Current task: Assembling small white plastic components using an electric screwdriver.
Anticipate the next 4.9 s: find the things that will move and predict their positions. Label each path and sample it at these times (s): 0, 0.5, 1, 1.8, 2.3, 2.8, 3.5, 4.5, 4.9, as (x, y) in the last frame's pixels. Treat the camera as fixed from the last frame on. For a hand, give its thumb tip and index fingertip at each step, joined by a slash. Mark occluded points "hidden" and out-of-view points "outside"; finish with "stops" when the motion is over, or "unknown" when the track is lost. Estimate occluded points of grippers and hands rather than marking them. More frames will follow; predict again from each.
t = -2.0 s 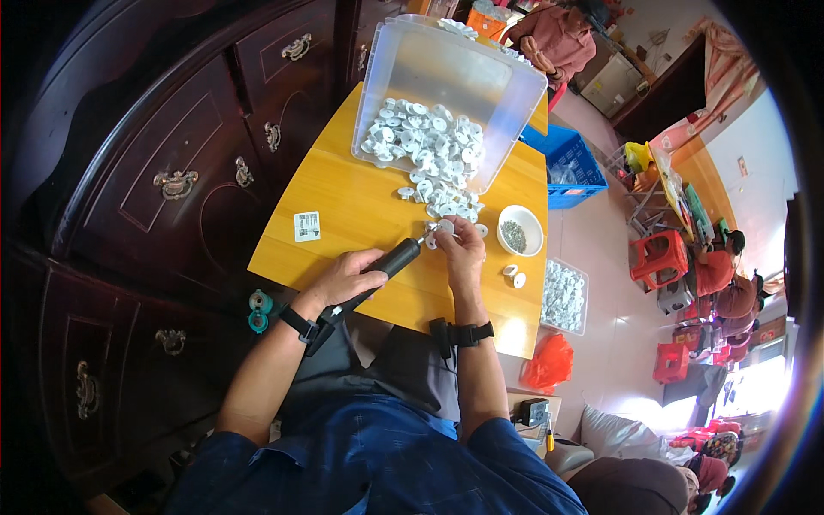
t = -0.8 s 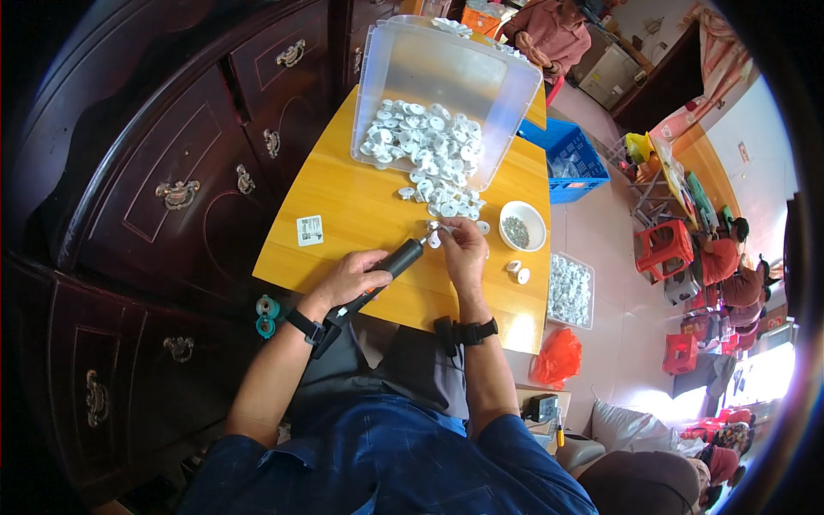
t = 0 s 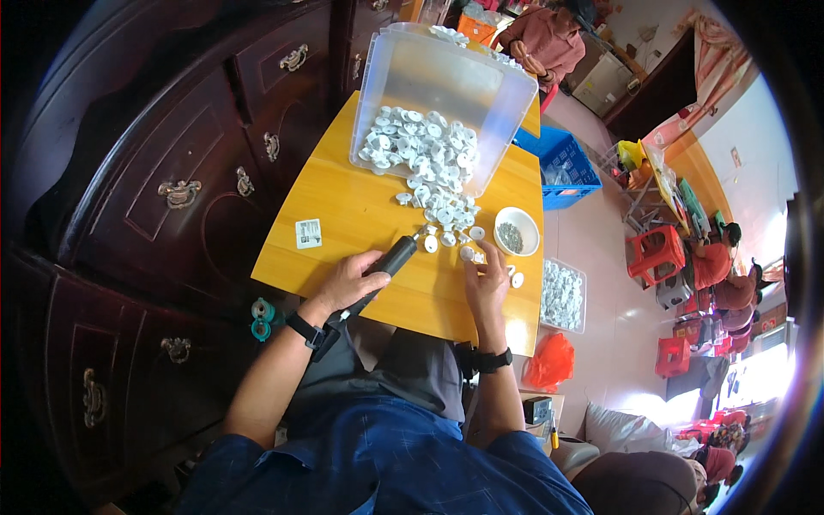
black electric screwdriver: (386, 267) (329, 227) (377, 239) (357, 248) stops
left hand: (388, 279)/(389, 273) (337, 247)/(323, 224) (372, 257)/(358, 221) (328, 242)/(326, 228) (356, 247)/(350, 230) (314, 283)/(303, 264) (331, 347)/(329, 334) (343, 344)/(336, 332) (342, 344)/(338, 330)
right hand: (473, 259)/(480, 242) (470, 273)/(474, 264) (482, 267)/(489, 260) (484, 266)/(486, 256) (486, 261)/(495, 261) (571, 128)/(583, 137) unknown

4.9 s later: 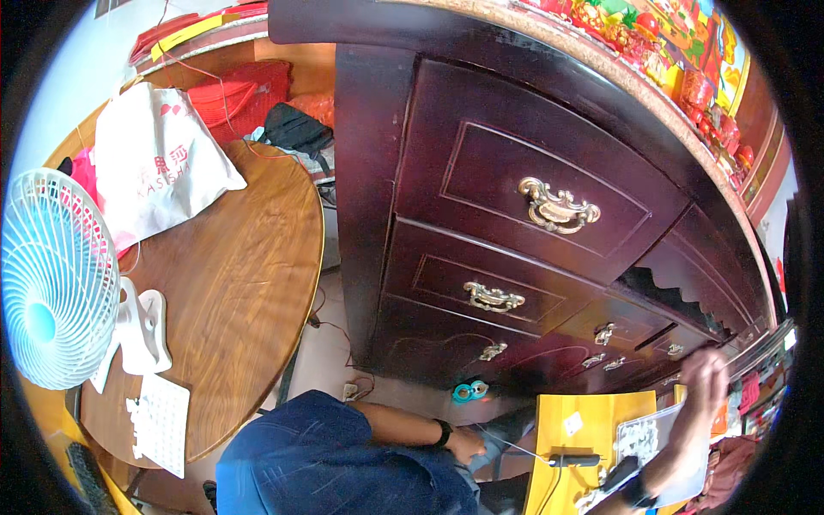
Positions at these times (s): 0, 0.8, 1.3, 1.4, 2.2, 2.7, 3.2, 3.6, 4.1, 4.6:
left hand: (464, 461)/(473, 455) (547, 470)/(552, 454) (590, 484)/(605, 444) (587, 506)/(615, 461) outside (574, 505)/(605, 481) (636, 488)/(645, 441) outside/(649, 466) outside/(580, 511) (627, 472)/(623, 465)
right hand: (706, 366)/(702, 357) (586, 449)/(556, 428) unknown

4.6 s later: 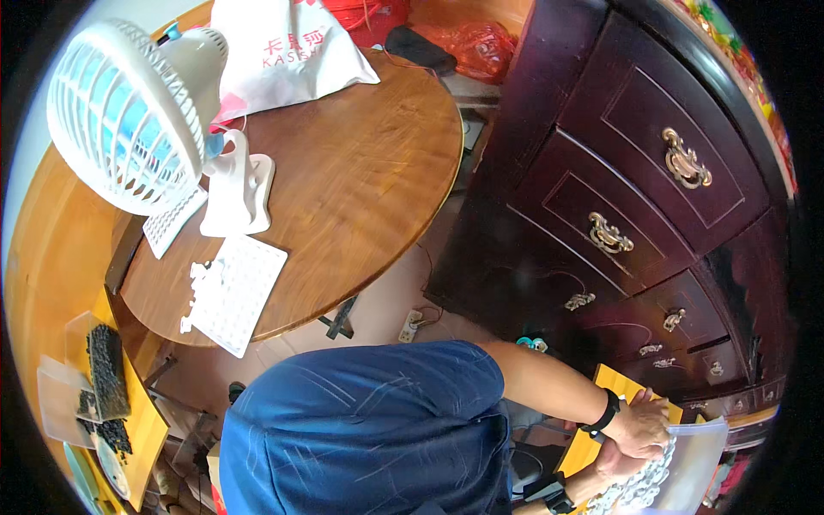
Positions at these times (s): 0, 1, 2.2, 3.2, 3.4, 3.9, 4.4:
black electric screwdriver: (606, 417) (606, 417) (606, 417) (616, 423) (615, 421) (600, 424) (575, 419)
left hand: (654, 458)/(651, 450) (597, 505)/(605, 471) (649, 447)/(655, 437) (599, 427)/(612, 405) (597, 419)/(605, 405) (586, 431)/(591, 425) (561, 426)/(566, 420)
right hand: (656, 446)/(660, 425) (591, 439)/(602, 431) (645, 469)/(661, 442) (606, 511)/(595, 511) outside outside outside

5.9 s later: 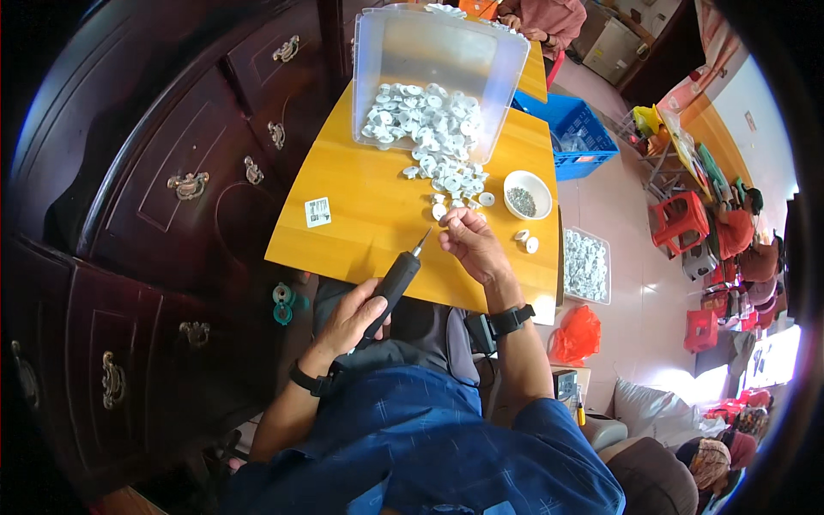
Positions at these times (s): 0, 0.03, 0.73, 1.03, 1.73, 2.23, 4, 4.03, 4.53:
black electric screwdriver: (389, 290) (388, 290) (388, 289) (391, 289) (399, 290) (394, 291) (395, 294) (395, 294) (405, 293)
small white plastic wheel component: hidden hidden hidden hidden hidden hidden (488, 217) (488, 217) (460, 238)
tiny metal screw: (440, 223) (438, 223) (432, 232) (433, 235) (446, 233) (442, 234) (430, 236) (431, 236) (445, 238)
left hand: (386, 300)/(393, 288) (387, 299)/(393, 287) (387, 299)/(390, 287) (390, 302)/(390, 288) (402, 300)/(404, 292) (400, 296)/(397, 296) (395, 302)/(394, 311) (395, 303)/(394, 311) (404, 305)/(403, 308)
right hand: (452, 219)/(448, 217) (450, 220)/(447, 218) (440, 227)/(438, 223) (439, 231)/(439, 227) (449, 230)/(449, 226) (447, 224)/(446, 220) (483, 225)/(486, 211) (484, 223)/(487, 212) (461, 236)/(457, 227)

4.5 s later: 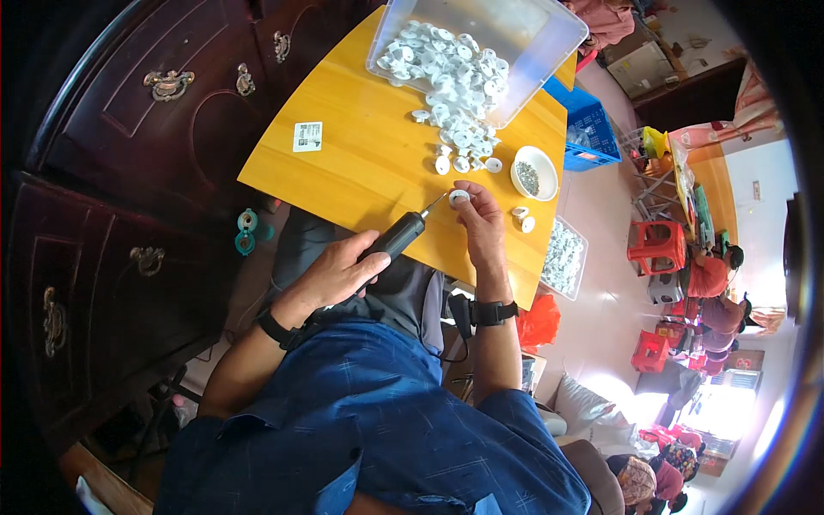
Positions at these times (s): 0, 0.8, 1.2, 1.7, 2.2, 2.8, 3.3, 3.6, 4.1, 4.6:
right hand: (458, 196)/(455, 186) (445, 204)/(445, 192) (446, 202)/(446, 192) (445, 204)/(445, 194) (445, 203)/(446, 193) (445, 204)/(447, 194) (444, 206)/(445, 194) (443, 207)/(444, 196) (442, 206)/(443, 195) (462, 196)/(462, 186)

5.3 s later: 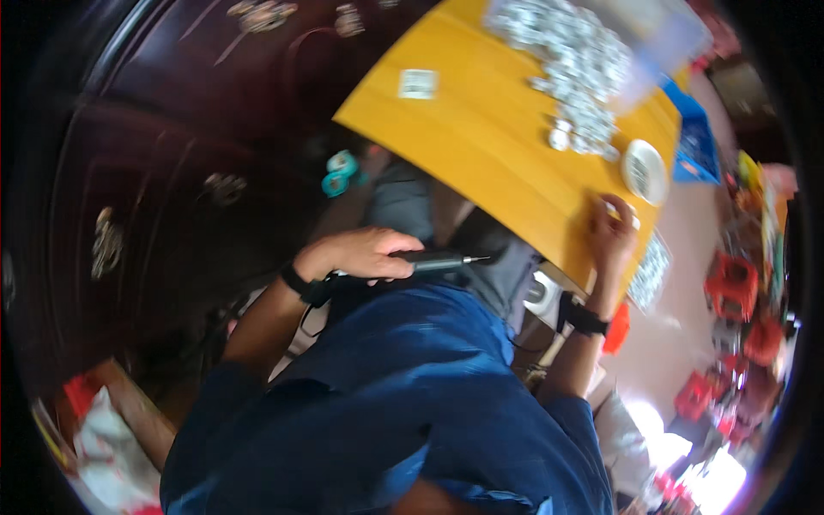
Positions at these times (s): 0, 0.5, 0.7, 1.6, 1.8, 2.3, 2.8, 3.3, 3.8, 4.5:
black electric screwdriver: (418, 264) (309, 268) (316, 262) (340, 247) (329, 249) (315, 248) (334, 261) (307, 254) (313, 260) (317, 260)
small white plastic wheel component: (612, 211) (635, 219) hidden hidden hidden hidden hidden hidden hidden hidden
left hand: (407, 270)/(416, 264) (313, 264)/(316, 275) (329, 260)/(326, 263) (345, 248)/(342, 255) (337, 250)/(336, 254) (306, 259)/(312, 245) (316, 273)/(330, 252) (311, 259)/(312, 261) (321, 261)/(320, 266) (323, 259)/(321, 265)
right hand: (599, 203)/(604, 196) (627, 213)/(637, 205) (590, 201)/(597, 192) (569, 196)/(572, 189) (560, 189)/(564, 182) (405, 225)/(398, 217) (398, 205)/(387, 213) (411, 217)/(406, 216) (426, 216)/(421, 220) (429, 216)/(424, 221)

